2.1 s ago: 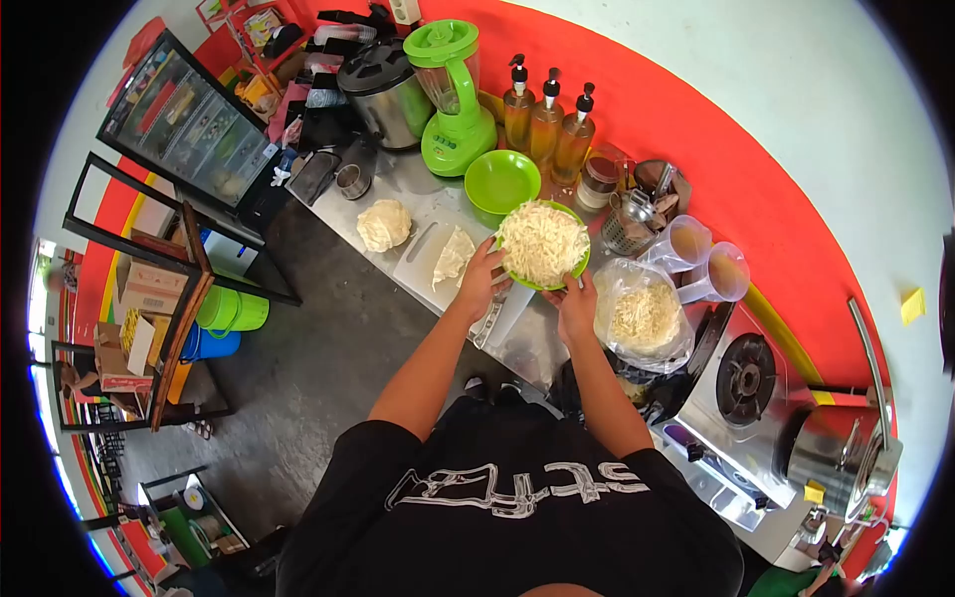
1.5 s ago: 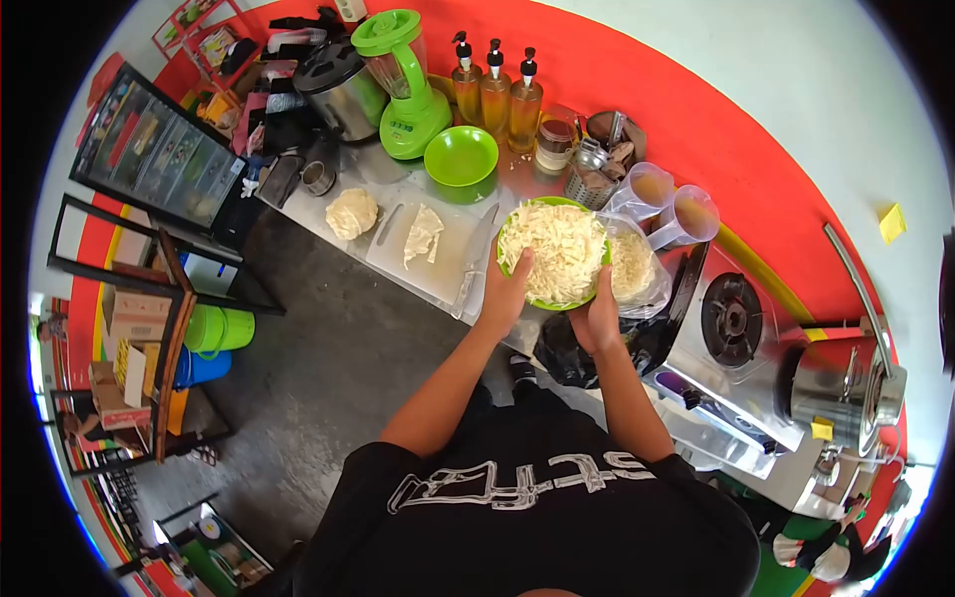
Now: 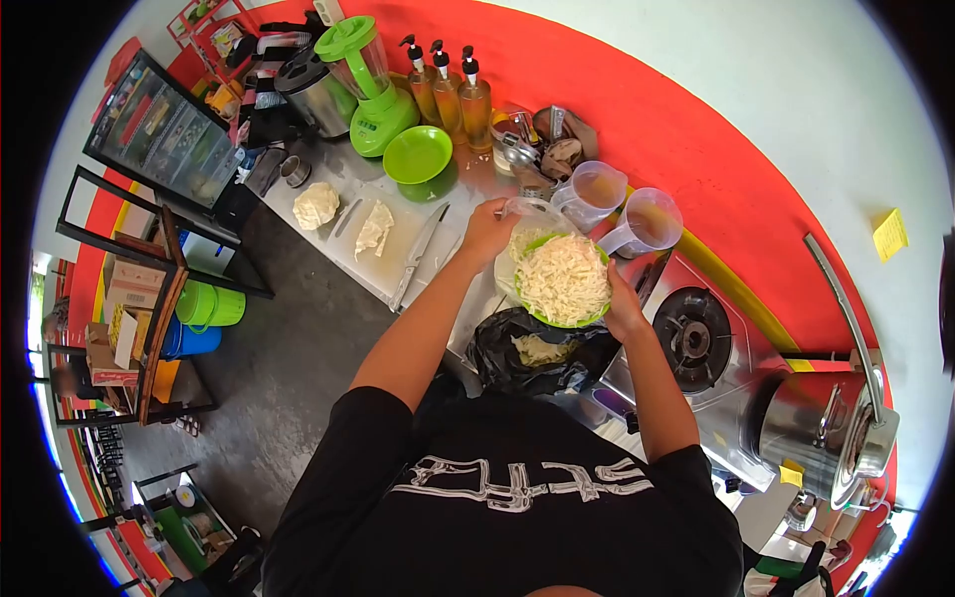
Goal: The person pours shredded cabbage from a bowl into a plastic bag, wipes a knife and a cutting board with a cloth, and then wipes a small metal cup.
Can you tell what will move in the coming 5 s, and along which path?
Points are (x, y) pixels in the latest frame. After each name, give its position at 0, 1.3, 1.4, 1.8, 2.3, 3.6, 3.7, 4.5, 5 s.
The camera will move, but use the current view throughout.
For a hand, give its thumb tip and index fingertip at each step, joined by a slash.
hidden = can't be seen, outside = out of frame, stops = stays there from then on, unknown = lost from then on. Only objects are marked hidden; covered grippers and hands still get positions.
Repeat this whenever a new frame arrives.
shallow green plastic bowl: (564, 281) (534, 262) (531, 260) (531, 264) (538, 264) (544, 264) (546, 265) (558, 261) (566, 249)
shredded cabbage: (564, 278) (530, 259) (530, 257) (527, 261) (533, 263) (535, 263) (535, 265) (552, 258) (558, 250)
clear plastic bag: (525, 246) (492, 275) (488, 278) (487, 280) (484, 278) (487, 283) (486, 283) (496, 284) (502, 287)
left hand: (518, 217)/(520, 213) (496, 219)/(507, 201) (494, 234)/(507, 214) (492, 232)/(502, 204) (486, 232)/(494, 201) (497, 243)/(513, 212) (495, 239)/(510, 208) (497, 232)/(505, 192) (489, 233)/(495, 191)
right hand: (610, 261)/(585, 261) (571, 231)/(559, 230) (573, 229)/(561, 228) (567, 233)/(560, 228) (573, 238)/(566, 232) (578, 244)/(577, 238) (581, 245)/(580, 239) (601, 244)/(593, 240) (597, 225)/(592, 221)

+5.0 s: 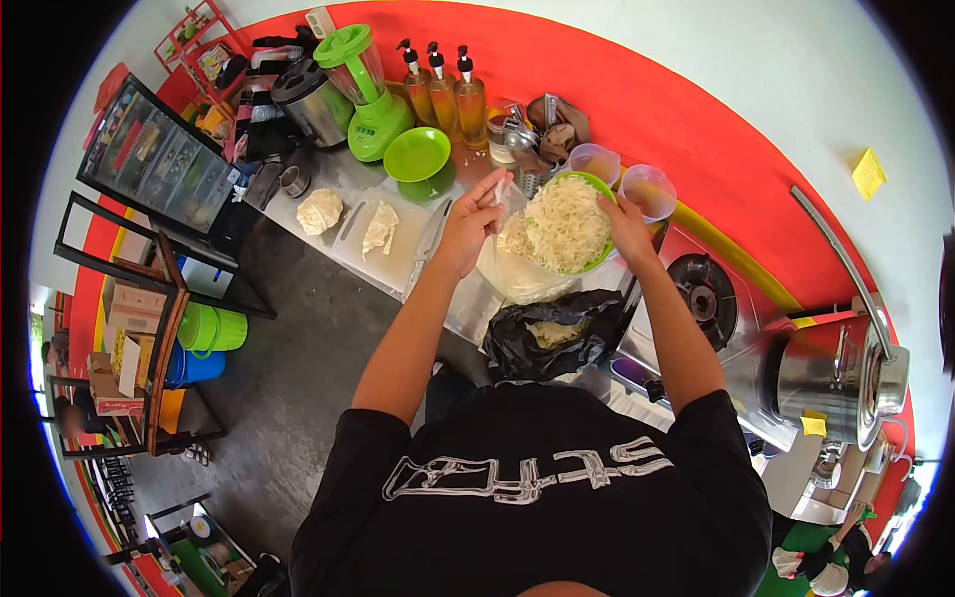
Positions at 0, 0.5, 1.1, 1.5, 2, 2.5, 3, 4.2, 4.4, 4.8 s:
shallow green plastic bowl: (571, 224) (566, 228) (556, 233) (556, 229) (552, 229) (554, 231) (562, 223) (552, 226) (553, 226) (546, 222)
shredded cabbage: (564, 225) (557, 230) (547, 234) (545, 232) (540, 234) (540, 238) (546, 233) (538, 236) stops
left hand: (501, 208)/(503, 170) (501, 213)/(502, 177) (500, 225)/(508, 188) (492, 223)/(502, 189) (487, 216)/(492, 187) (490, 216)/(493, 188) (500, 218)/(502, 188) (506, 218)/(496, 185) (494, 211)/(481, 178) (494, 214)/(483, 181)
right hand: (599, 197)/(593, 196) (592, 203)/(588, 196) (586, 211)/(584, 205) (584, 209)/(582, 204) (578, 207)/(576, 200) (579, 209)/(576, 199) (589, 205)/(589, 196) (579, 205)/(581, 192) stops

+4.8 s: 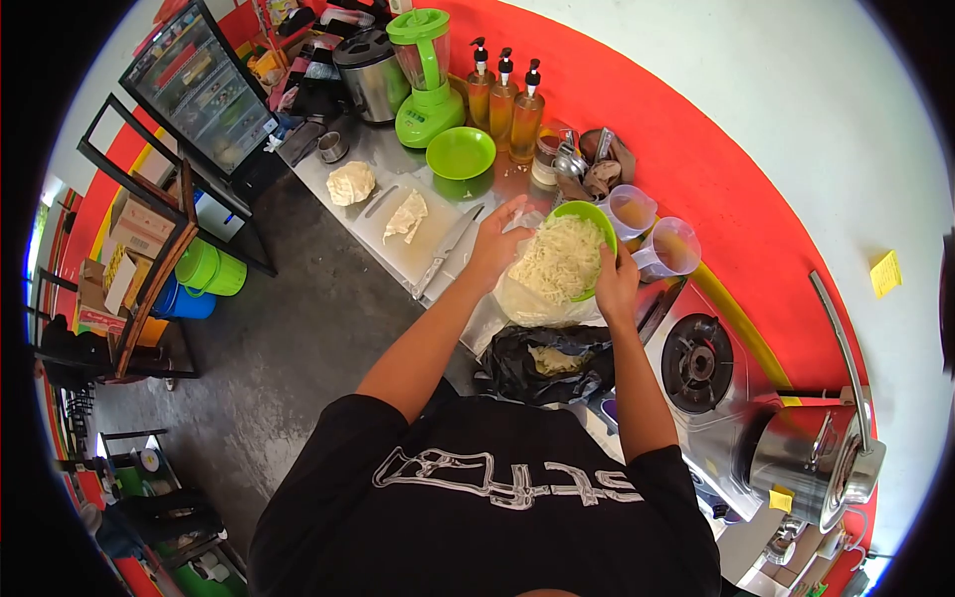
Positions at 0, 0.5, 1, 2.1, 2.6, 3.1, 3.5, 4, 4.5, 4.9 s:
shallow green plastic bowl: (576, 252) (584, 262) (583, 259) (594, 262) (574, 249) (591, 257) (592, 252) (589, 258) (598, 255) (590, 252)
left hand: (530, 232)/(525, 197) (527, 234)/(531, 207) (527, 235)/(533, 209) (528, 240)/(543, 206) (504, 237)/(517, 201) (519, 245)/(531, 213) (519, 239)/(535, 208) (518, 238)/(532, 208) (548, 250)/(561, 224) (548, 237)/(557, 211)
right hand: (607, 245)/(609, 231) (613, 255)/(619, 243) (609, 255)/(616, 240) (622, 264)/(632, 245) (603, 252)/(608, 227) (619, 263)/(627, 237) (620, 258)/(626, 233) (619, 264)/(624, 238) (625, 267)/(632, 242) (619, 264)/(627, 237)

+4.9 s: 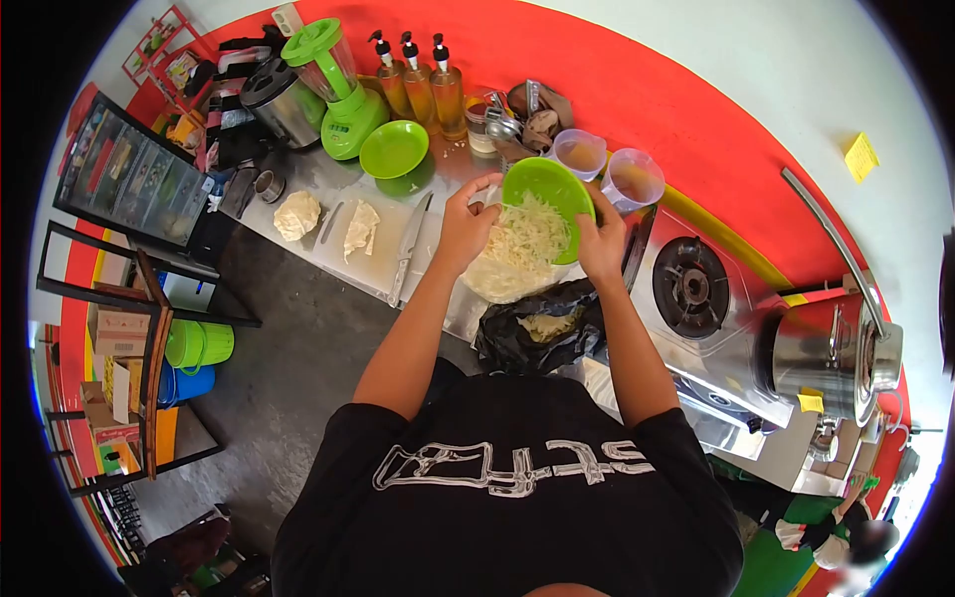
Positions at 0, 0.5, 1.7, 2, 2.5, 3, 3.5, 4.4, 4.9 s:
shallow green plastic bowl: (548, 210) (519, 201) (557, 203) (575, 206) (572, 210) (587, 212) (570, 219) (613, 168) (592, 199)
shredded cabbage: (525, 237) (508, 229) (527, 245) stops
clear plastic bag: (507, 255) (498, 254) (506, 252) (506, 252) (506, 252) (506, 252) (506, 252) (513, 236) (525, 237)
left hand: (500, 208)/(502, 179) (465, 215)/(462, 183) (541, 233)/(561, 210) (525, 240)/(543, 227) (541, 238)/(557, 219) (535, 252)/(545, 243) (487, 213)/(475, 182) (509, 162)/(522, 172) (505, 189)/(514, 187)
right hand: (580, 213)/(580, 184) (558, 203)/(558, 173) (594, 205)/(593, 179) (608, 208)/(608, 186) (606, 210)/(607, 188) (617, 219)/(620, 196) (606, 229)/(609, 208) (654, 208)/(647, 182) (633, 229)/(632, 216)

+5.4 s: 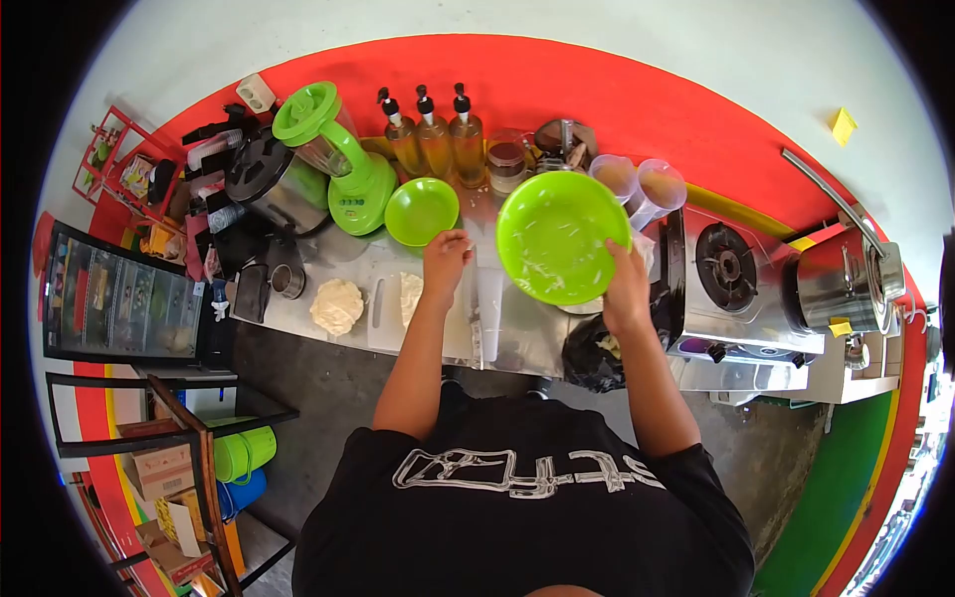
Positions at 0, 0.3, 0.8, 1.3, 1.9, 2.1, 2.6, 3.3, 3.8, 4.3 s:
shallow green plastic bowl: (564, 237) (494, 247) (503, 225) (499, 228) (486, 242) stops
green plastic bowl stack: (421, 212) (420, 213) (426, 218) (421, 211) (493, 215) (495, 222) stops
steel kitchen knife: (488, 310) (488, 310) (488, 310) (488, 310) (488, 310) (488, 310) (467, 298) (434, 291) stops
left hand: (468, 243)/(470, 236) (410, 242)/(396, 239) (404, 241)/(401, 230) (391, 230)/(394, 223) (460, 220)/(464, 212) (461, 228)/(459, 216) (383, 281)/(387, 262) (313, 341)/(309, 330) (270, 330)/(263, 317) (256, 324)/(250, 312)
right hand: (612, 242)/(603, 228) (523, 250)/(521, 248) (519, 236)/(524, 234) (506, 246)/(511, 244) (494, 294)/(503, 291) (475, 315)/(497, 307) (469, 333)/(483, 330) (440, 305)/(434, 291) (370, 328)/(374, 322) (272, 342)/(276, 340)

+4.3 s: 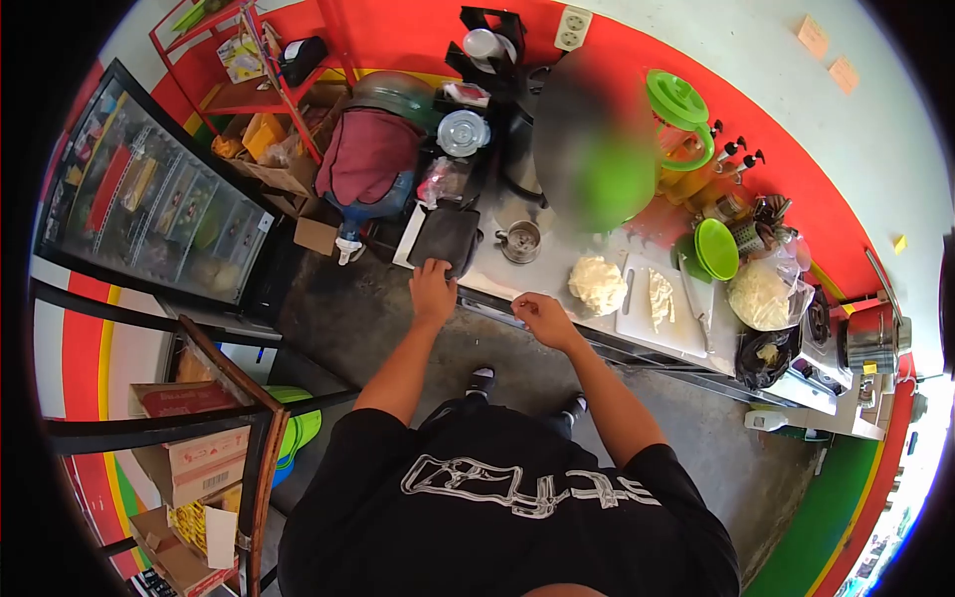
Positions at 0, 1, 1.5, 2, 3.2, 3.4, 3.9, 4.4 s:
dark grey cloth: (445, 240) (625, 278) (706, 323) stops
cabbage leaf piece: (660, 298) (660, 298) (660, 298) (653, 300) (598, 279) (600, 282) (592, 285) (550, 286)
partial cabbage head: (597, 285) (597, 285) (597, 285) (597, 285) (597, 285) (597, 285) (596, 286) (554, 285)
left hand: (452, 282)/(447, 264) (604, 303)/(611, 291) (661, 310)/(668, 286) (657, 305)/(657, 281) (601, 278)/(597, 250) (604, 280)/(603, 253) (593, 280)/(561, 267) (555, 281)/(527, 276)
right hand: (516, 309)/(515, 308) (648, 278)/(644, 263) (723, 326)/(723, 317) (713, 316)/(725, 301) (622, 282)/(621, 278) (618, 286)/(616, 282) (604, 287)/(621, 265) (559, 292)/(576, 266)

